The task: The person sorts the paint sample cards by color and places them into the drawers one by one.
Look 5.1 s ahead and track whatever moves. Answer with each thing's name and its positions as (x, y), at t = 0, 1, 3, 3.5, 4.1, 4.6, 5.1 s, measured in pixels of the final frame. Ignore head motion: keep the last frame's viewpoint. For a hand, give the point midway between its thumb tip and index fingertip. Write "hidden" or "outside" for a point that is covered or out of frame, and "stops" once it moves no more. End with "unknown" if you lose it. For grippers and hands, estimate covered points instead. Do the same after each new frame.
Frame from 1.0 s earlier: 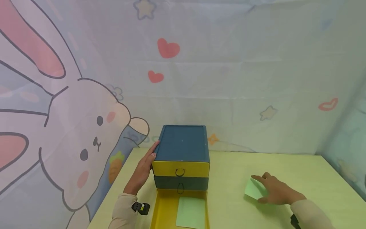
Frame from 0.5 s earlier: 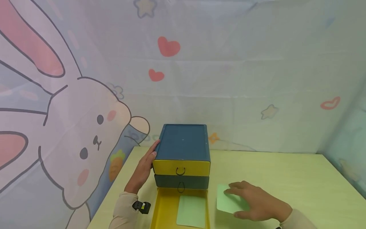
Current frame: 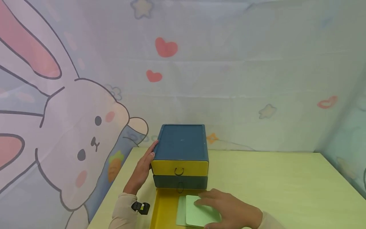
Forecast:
light green paint sample card: (200, 211) (185, 210) (188, 206) (188, 206) (188, 206) hidden hidden
yellow drawer with loop handle: (178, 213) (178, 213) (178, 213) (179, 210) (180, 206) (181, 198) (181, 196)
right hand: (197, 208) (181, 209) unknown

